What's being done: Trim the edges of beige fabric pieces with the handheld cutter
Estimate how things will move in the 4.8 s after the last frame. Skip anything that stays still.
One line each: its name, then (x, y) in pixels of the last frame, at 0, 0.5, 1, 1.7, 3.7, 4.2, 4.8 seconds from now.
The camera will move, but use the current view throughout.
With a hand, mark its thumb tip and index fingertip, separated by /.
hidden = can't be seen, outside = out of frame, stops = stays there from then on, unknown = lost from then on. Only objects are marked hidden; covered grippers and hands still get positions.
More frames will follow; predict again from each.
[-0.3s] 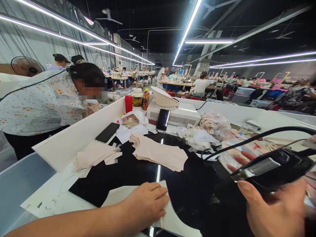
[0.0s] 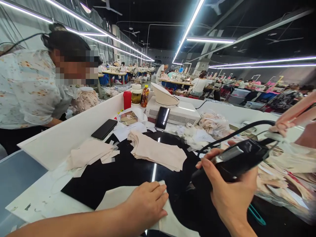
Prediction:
black handheld electric cutter: (233, 161) (206, 154) (207, 154) (208, 154) hidden (211, 157) (209, 157)
beige fabric piece: (141, 209) (129, 208) (128, 208) (127, 204) (125, 206) stops
left hand: (169, 214)/(167, 195) (172, 217)/(168, 199) (170, 215)/(168, 199) (170, 209)/(168, 197) (172, 209)/(169, 202) stops
right hand: (200, 155)/(228, 142) (181, 149)/(197, 142) (181, 151)/(196, 143) (183, 152)/(196, 143) unknown

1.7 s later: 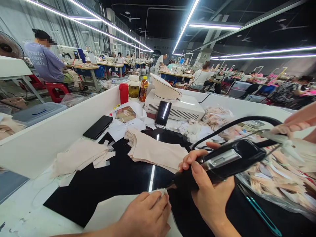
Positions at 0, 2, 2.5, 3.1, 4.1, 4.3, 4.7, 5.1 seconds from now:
black handheld electric cutter: (223, 163) hidden (227, 166) (225, 166) (215, 166) (224, 166) (236, 166) (260, 191)
beige fabric piece: (123, 213) (123, 213) (125, 217) (125, 215) (122, 215) (124, 210) (123, 202) (124, 206)
left hand: (172, 219)/(170, 204) (174, 216)/(171, 207) (172, 222)/(169, 207) (170, 219)/(169, 207) (170, 222)/(167, 206) (172, 219)/(167, 204) (161, 204)/(160, 191) (167, 234)/(168, 224)

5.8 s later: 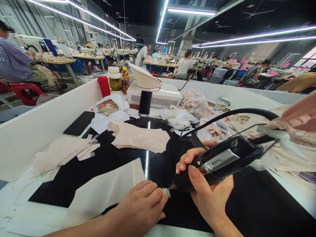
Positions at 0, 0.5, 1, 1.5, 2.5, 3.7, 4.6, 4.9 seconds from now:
black handheld electric cutter: (220, 163) (222, 163) (224, 162) (225, 164) (234, 176) (242, 179) (217, 163) (216, 164)
left hand: (167, 212)/(167, 196) (163, 208)/(164, 191) (163, 208)/(165, 192) (163, 208)/(165, 192) (164, 209)/(167, 194) (155, 197)/(161, 196) stops
right hand: (188, 161)/(204, 146) (187, 161)/(205, 147) (190, 160)/(207, 146) (191, 162)/(209, 147) (194, 171)/(212, 154) (204, 176)/(222, 155) (185, 161)/(203, 145) (184, 162)/(201, 146)

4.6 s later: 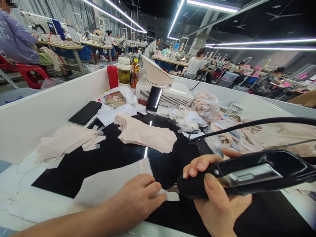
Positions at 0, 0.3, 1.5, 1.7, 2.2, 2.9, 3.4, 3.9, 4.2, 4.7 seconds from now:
black handheld electric cutter: (245, 175) (244, 176) (256, 188) (274, 195) (265, 184) (227, 158) (215, 154) (199, 151) (199, 150) (215, 154)
beige fabric piece: (117, 185) (117, 185) (115, 184) (115, 184) (122, 183) (143, 190) (138, 191) stops
left hand: (158, 198)/(164, 197) (158, 197)/(164, 196) (158, 198)/(164, 197) (158, 197)/(164, 196) (153, 191)/(161, 186) (157, 185)/(163, 174) (154, 192)/(162, 172) (153, 194)/(168, 165) (153, 193)/(165, 171) (157, 196)/(162, 177)
right hand: (204, 168)/(226, 152) (201, 168)/(224, 153) (212, 182)/(235, 162) (225, 184)/(249, 165) (217, 173)/(242, 158) (200, 151)/(219, 144) (190, 151)/(203, 147) (176, 150)/(190, 144) (177, 150)/(190, 143) (189, 150)/(203, 147)

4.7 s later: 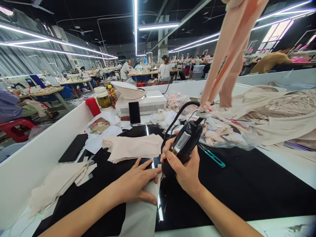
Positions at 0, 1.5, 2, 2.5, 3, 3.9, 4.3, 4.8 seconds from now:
black handheld electric cutter: (183, 145) (187, 158) (187, 157) (186, 157) (186, 150) (170, 139) (163, 135) (161, 137)
beige fabric piece: (142, 208) (140, 214) (140, 214) (143, 208) (142, 200) (142, 209) stops
left hand: (161, 205)/(161, 184) (159, 207)/(164, 181) (159, 211)/(164, 182) (149, 191)/(148, 185) (143, 208)/(149, 207) (144, 188)/(151, 185) (144, 186)/(150, 186) (144, 189)/(150, 183)
right hand: (164, 150)/(173, 143) (163, 164)/(175, 145) (162, 164)/(173, 146) (161, 163)/(174, 147) (165, 157)/(175, 140) unknown

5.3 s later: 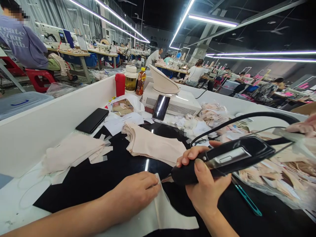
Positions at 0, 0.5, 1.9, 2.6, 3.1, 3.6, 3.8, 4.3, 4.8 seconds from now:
black handheld electric cutter: (225, 160) (234, 165) (245, 179) (254, 190) outside outside outside (303, 223) (294, 214)
beige fabric piece: (146, 213) (147, 214) (137, 210) (134, 208) (131, 204) (124, 209) (122, 208) (124, 208) (124, 209)
left hand: (155, 191)/(160, 190) (156, 195)/(159, 194) (159, 205)/(164, 204) (155, 210)/(167, 207) (161, 213)/(170, 211) (170, 221)/(176, 216) (163, 221)/(175, 216) (166, 224)/(178, 217) (173, 222)/(179, 217)
right hand: (192, 155)/(210, 145) (197, 159)/(215, 147) (205, 174)/(223, 159) (211, 182)/(230, 167) (249, 200)/(274, 184) (254, 216)/(282, 200) (263, 227)/(291, 207) (237, 206)/(260, 186) (230, 197)/(253, 182)

